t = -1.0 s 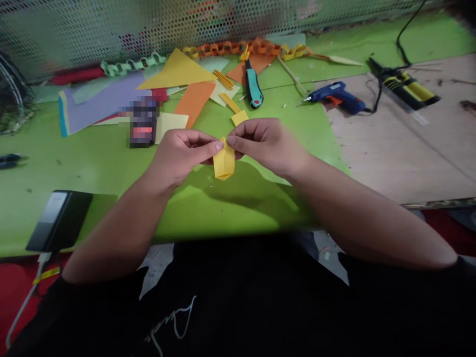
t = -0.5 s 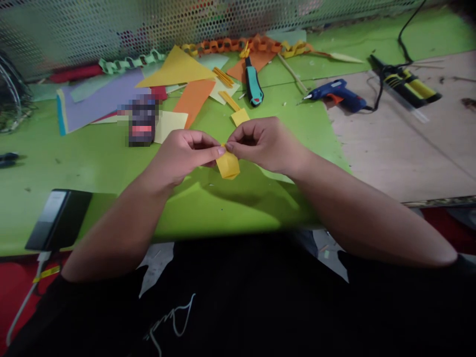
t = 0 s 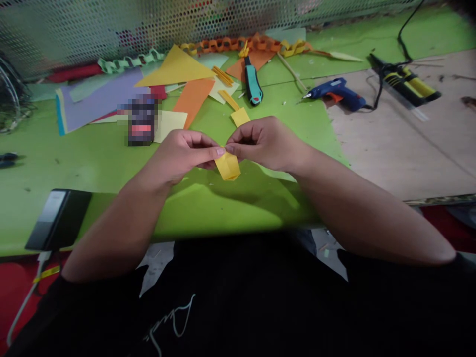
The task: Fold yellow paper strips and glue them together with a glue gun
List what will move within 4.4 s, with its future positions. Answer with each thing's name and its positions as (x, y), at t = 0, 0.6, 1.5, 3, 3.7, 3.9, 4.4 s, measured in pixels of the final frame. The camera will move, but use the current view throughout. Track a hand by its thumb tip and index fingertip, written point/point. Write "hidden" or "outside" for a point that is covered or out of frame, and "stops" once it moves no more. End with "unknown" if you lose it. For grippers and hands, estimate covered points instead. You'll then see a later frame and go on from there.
yellow paper strip: (228, 166) (228, 169) (226, 137) (221, 127) (223, 128) stops
left hand: (228, 153)/(220, 151) (227, 154)/(221, 153) (215, 129)/(202, 134) (209, 125)/(213, 123) (211, 127)/(215, 125) (207, 125)/(211, 111) (212, 126)/(213, 123)
right hand: (224, 149)/(226, 155) (220, 153)/(228, 157) (221, 124)/(229, 144) (241, 121)/(235, 122) (236, 125)/(232, 116) (239, 122)/(231, 113) (231, 118)/(232, 117)

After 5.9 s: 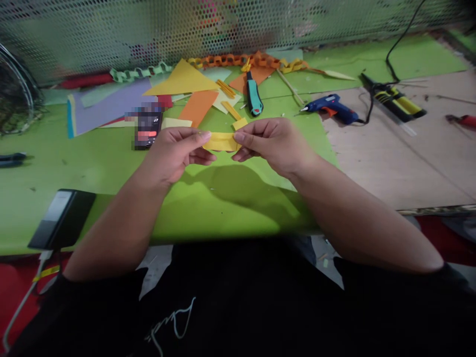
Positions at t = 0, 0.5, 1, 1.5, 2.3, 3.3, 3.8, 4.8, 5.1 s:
yellow paper strip: (222, 142) (223, 140) (223, 138) (223, 141) (224, 142) (225, 142) (225, 142) (236, 165) (229, 155)
left hand: (215, 133)/(213, 139) (213, 128)/(207, 137) (211, 134)/(209, 136) (213, 128)/(212, 138) (214, 139)/(211, 138) (215, 135)/(212, 138) (213, 132)/(211, 140) (228, 155)/(226, 159) (220, 146)/(217, 151)
right hand: (226, 134)/(235, 139) (229, 129)/(238, 136) (231, 129)/(237, 135) (229, 133)/(237, 137) (227, 135)/(236, 136) (229, 135)/(238, 134) (229, 133)/(239, 132) (222, 159)/(243, 164) (224, 151)/(254, 158)

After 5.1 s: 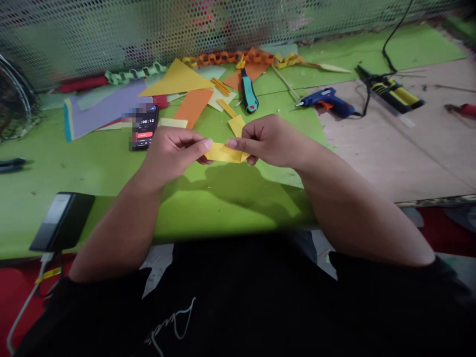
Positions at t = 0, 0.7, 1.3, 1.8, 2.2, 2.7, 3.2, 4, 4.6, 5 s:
yellow paper strip: (225, 153) (229, 132) (225, 157) (228, 168) (230, 171) (228, 170) (223, 168) (224, 165) (221, 129) (218, 124)
left hand: (214, 144)/(212, 150) (234, 159)/(229, 158) (227, 150)/(222, 147) (229, 156)/(223, 156) (229, 155)/(221, 153) (228, 156)/(219, 153) (224, 153)/(216, 150) (224, 148)/(218, 149) (211, 132)/(205, 137) (207, 130)/(198, 137)
right hand: (219, 149)/(249, 155) (228, 124)/(238, 127) (222, 135)/(228, 138) (223, 154)/(228, 154) (221, 155)/(229, 155) (220, 155)/(225, 157) (216, 153)/(224, 155) (216, 144)/(221, 145) (220, 143)/(230, 143) (217, 135)/(230, 142)

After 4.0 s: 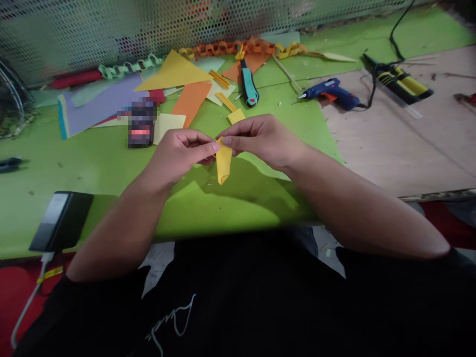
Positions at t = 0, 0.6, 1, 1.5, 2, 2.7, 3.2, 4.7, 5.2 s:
yellow paper strip: (223, 162) (219, 124) (217, 119) (217, 121) (215, 118) (218, 130) (218, 126) (220, 136) (218, 137)
left hand: (223, 144)/(217, 145) (209, 127)/(204, 132) (205, 125)/(196, 133) (205, 123)/(198, 130) (203, 120)/(198, 130) (206, 132)/(207, 132) (205, 129)/(208, 125) (217, 136)/(215, 143) (214, 136)/(211, 144)
right hand: (215, 140)/(220, 141) (219, 139)/(229, 139) (216, 130)/(229, 137) (215, 133)/(231, 141) (215, 127)/(234, 136) (221, 141)/(234, 144) (228, 125)/(228, 121) (218, 133)/(221, 128) (218, 128)/(225, 142)

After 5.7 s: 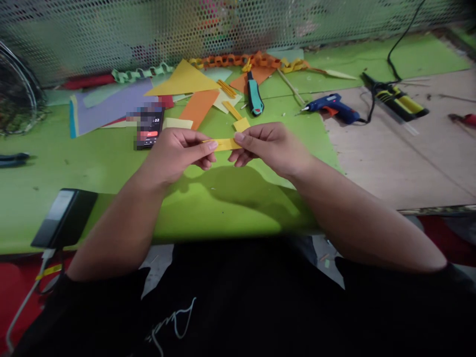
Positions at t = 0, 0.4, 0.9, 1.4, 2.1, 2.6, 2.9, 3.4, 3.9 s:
left hand: (220, 144)/(217, 150) (220, 141)/(218, 144) (220, 143)/(217, 147) (221, 144)/(219, 144) (223, 146)/(216, 139) (218, 131)/(214, 140) (219, 131)/(214, 141) (218, 131)/(211, 141) (217, 127)/(211, 142)
right hand: (231, 134)/(234, 151) (222, 142)/(230, 150) (225, 141)/(231, 154) (222, 142)/(229, 150) (223, 139)/(229, 146) (221, 142)/(228, 148) (221, 140)/(228, 150) (223, 134)/(233, 154) (230, 125)/(234, 150)

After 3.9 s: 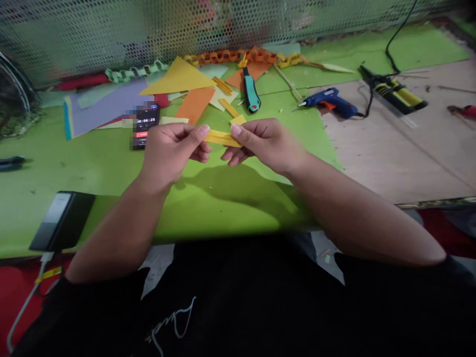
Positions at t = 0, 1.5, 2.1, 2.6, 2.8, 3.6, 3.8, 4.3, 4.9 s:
yellow paper strip: (222, 138) (221, 140) (224, 141) (233, 128) (234, 125) (246, 124) (250, 120) (333, 35) (271, 81)
narrow folded yellow paper strip: (228, 107) (228, 107) (228, 107) (228, 107) (228, 107) (228, 107) (228, 107) (232, 97) (231, 83)
left hand: (212, 125)/(207, 140) (218, 142)/(214, 136) (229, 153)/(223, 150) (236, 148)/(231, 149) (236, 150)/(231, 151) (235, 143)/(234, 149) (237, 140)/(231, 146) (242, 113)/(226, 120) (234, 101)/(226, 100)
right hand: (225, 123)/(231, 148) (234, 138)/(232, 133) (223, 138)/(230, 117) (221, 137)/(225, 143) (227, 126)/(227, 134) (252, 105)/(251, 108) (259, 101)/(257, 106) (313, 47)/(311, 51) (261, 87)/(262, 90)

